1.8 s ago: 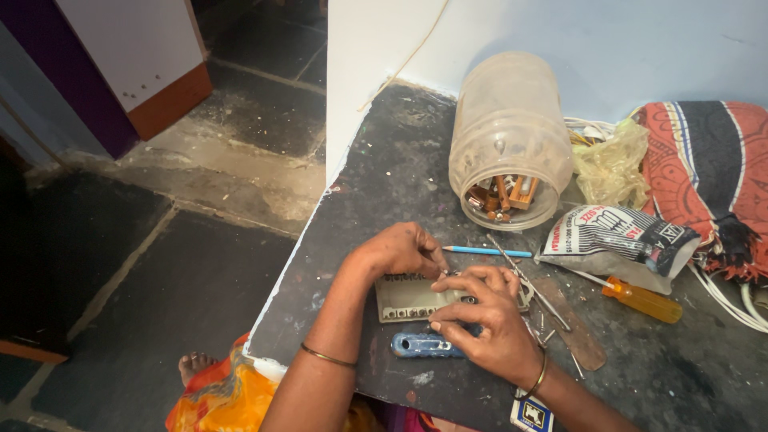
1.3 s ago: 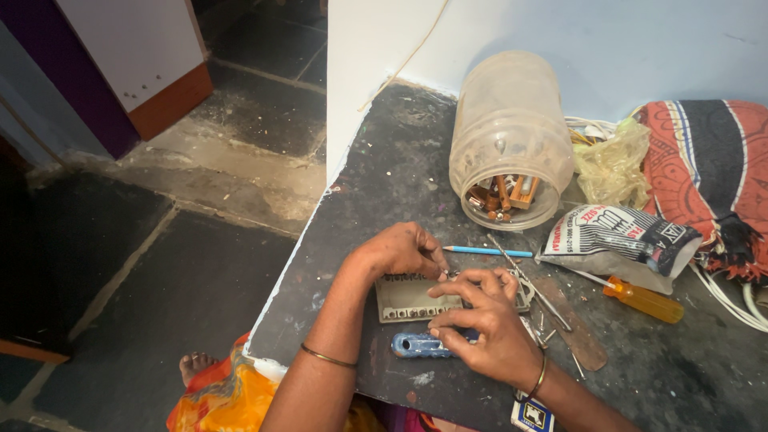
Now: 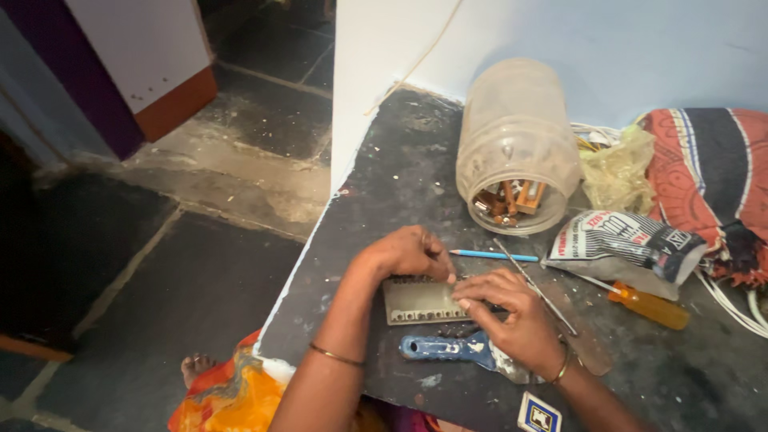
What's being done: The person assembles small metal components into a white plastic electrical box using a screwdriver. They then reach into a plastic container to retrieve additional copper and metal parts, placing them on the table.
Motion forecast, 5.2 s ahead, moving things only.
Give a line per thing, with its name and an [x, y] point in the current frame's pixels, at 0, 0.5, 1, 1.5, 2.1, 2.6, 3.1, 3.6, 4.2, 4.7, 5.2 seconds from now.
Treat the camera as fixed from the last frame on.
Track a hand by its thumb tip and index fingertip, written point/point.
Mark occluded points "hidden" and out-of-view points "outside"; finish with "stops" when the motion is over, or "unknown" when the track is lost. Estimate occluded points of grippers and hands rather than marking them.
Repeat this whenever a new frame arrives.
off-white plastic electrical box: [437, 301] [427, 300] [428, 299] [429, 298] [428, 298] [428, 297] [423, 296] [421, 296] [421, 296] [455, 301] [455, 301]
blue-handled putty knife: [466, 349] [466, 349] [466, 349] [466, 349] [466, 349] [466, 349] [466, 349] [466, 349] [466, 349] [466, 349] [416, 345]
left hand: [446, 281]/[449, 272] [451, 274]/[445, 268] [446, 275]/[447, 268] [447, 277]/[445, 268] [448, 277]/[446, 268] [446, 276]/[445, 268] [446, 276]/[445, 267] [449, 276]/[446, 268] [448, 275]/[446, 268] [454, 266]/[441, 268] [452, 250]/[443, 256]
right hand: [465, 305]/[459, 298] [445, 311]/[437, 299] [444, 314]/[436, 306] [436, 332]/[432, 321] [432, 338]/[430, 326] [430, 317]/[431, 306] [431, 315]/[427, 306] [423, 329]/[421, 320] [423, 325]/[424, 318] [471, 268]/[469, 263] [428, 367]/[420, 353]

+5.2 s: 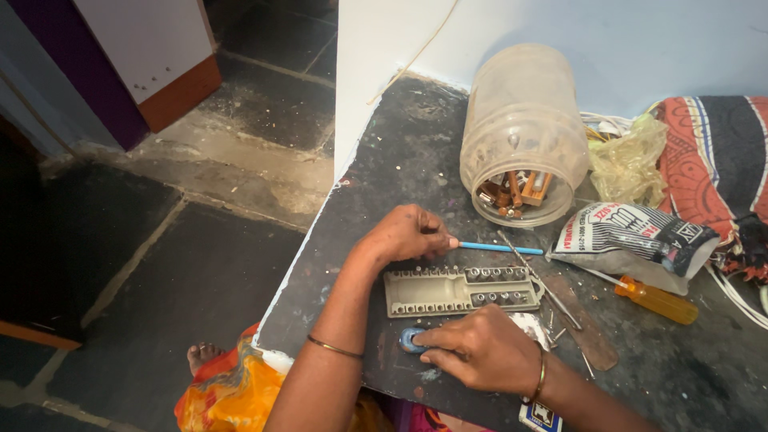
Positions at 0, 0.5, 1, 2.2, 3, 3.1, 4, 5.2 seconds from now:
blue-handled putty knife: [414, 340] [416, 348] [479, 346] stops
left hand: [454, 243]/[445, 248] [454, 244]/[447, 247] [454, 245]/[448, 247] [179, 331]/[164, 305] [136, 358]/[123, 336] [135, 361]/[121, 339] [396, 266]/[395, 258] [380, 289]/[389, 276]
right hand: [427, 361]/[420, 347] [437, 353]/[430, 342] [496, 238]/[501, 225] [494, 259]/[501, 255] [492, 258]/[498, 256] [492, 258]/[498, 258] [465, 306]/[461, 299] [486, 331]/[476, 316]

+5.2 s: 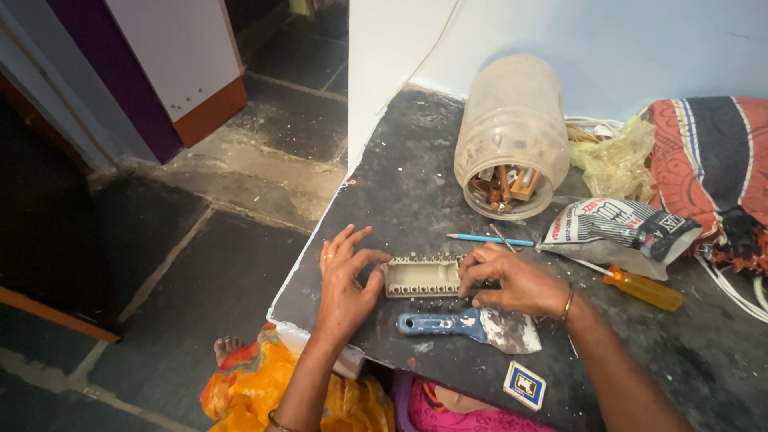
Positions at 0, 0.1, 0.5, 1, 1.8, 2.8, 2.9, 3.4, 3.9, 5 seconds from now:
right hand: [475, 311]/[466, 298] [474, 313]/[465, 299] [481, 301]/[466, 285] [471, 313]/[463, 300] [467, 289]/[466, 277] [468, 288]/[463, 282] [465, 286]/[464, 277] [463, 287]/[457, 280] [460, 289]/[456, 282] [460, 295]/[456, 289]

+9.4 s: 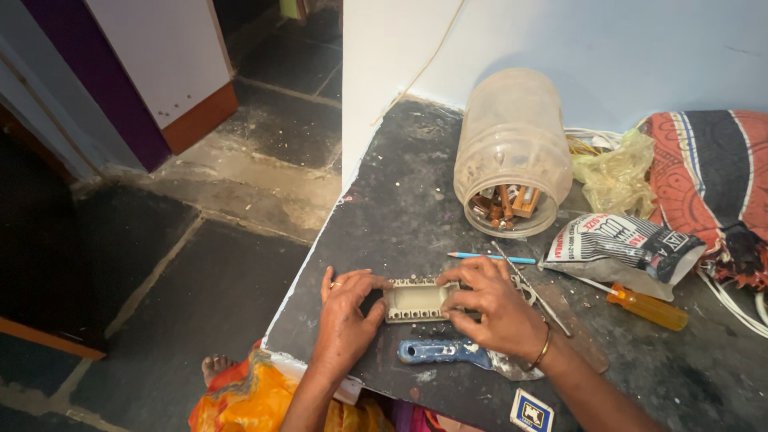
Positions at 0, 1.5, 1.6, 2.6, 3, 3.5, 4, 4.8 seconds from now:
off-white plastic electrical box: [434, 300] [434, 298] [433, 298] [423, 297] [425, 298] [429, 297] [428, 296] [417, 298]
right hand: [452, 319]/[448, 312] [448, 314]/[444, 308] [447, 315]/[443, 309] [438, 316]/[435, 307] [438, 315]/[435, 309] [442, 333]/[436, 323] [439, 316]/[433, 308] [430, 319]/[426, 310]

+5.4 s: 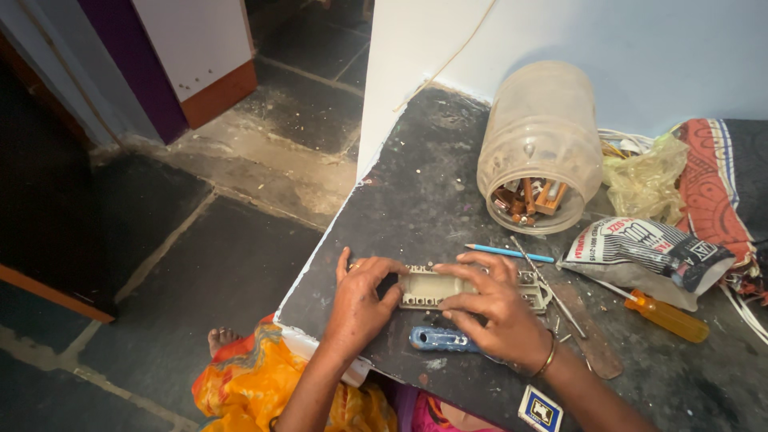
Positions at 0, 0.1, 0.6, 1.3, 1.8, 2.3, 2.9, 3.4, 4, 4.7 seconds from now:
off-white plastic electrical box: [439, 287] [438, 288] [434, 287] [425, 287] [428, 288] [426, 289] [423, 290] [433, 287] [425, 286] [421, 288]
right hand: [450, 320]/[444, 311] [443, 325]/[440, 316] [445, 303]/[442, 293] [438, 306]/[433, 295] [438, 304]/[436, 295] [449, 303]/[436, 292] [442, 309]/[432, 299] [450, 303]/[440, 294] [433, 308]/[430, 302] [435, 304]/[429, 297]

